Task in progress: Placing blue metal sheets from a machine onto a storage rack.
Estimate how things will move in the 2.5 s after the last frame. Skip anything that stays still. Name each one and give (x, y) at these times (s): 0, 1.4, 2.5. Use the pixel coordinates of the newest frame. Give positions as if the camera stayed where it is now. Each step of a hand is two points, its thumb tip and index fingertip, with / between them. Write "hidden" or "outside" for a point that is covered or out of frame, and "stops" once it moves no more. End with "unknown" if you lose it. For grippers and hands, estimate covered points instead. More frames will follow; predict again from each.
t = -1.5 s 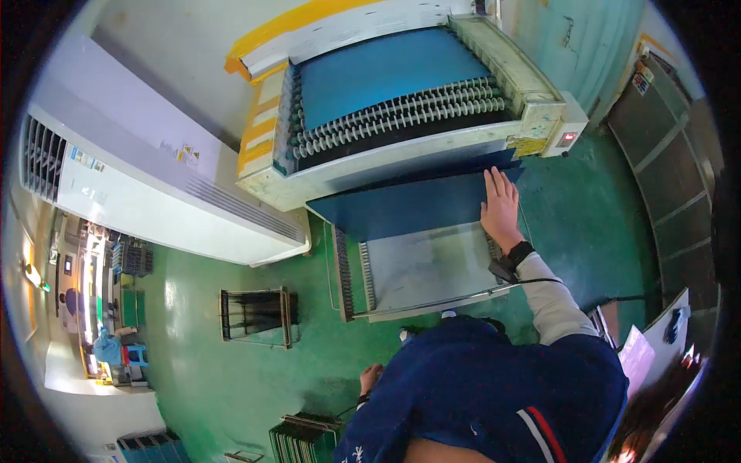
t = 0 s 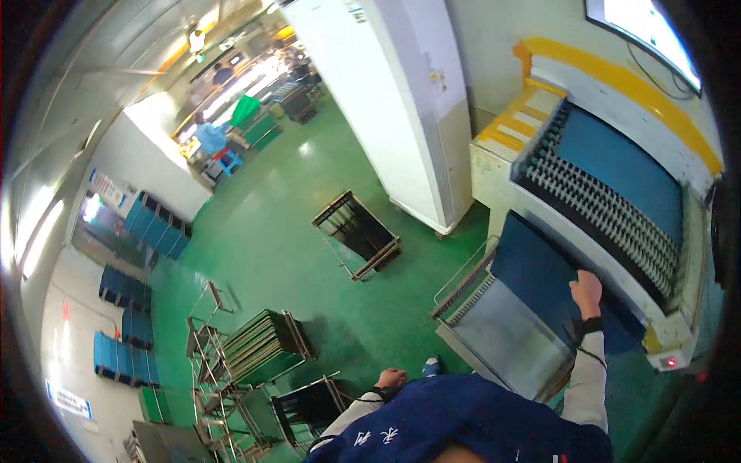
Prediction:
blue metal sheet: (549, 281) (610, 243) (595, 241)
left hand: (405, 370)/(405, 373) (419, 358)/(417, 361) (407, 360)/(407, 362)
right hand: (573, 285)/(580, 273) (663, 309)/(666, 302) (593, 302)/(591, 303)

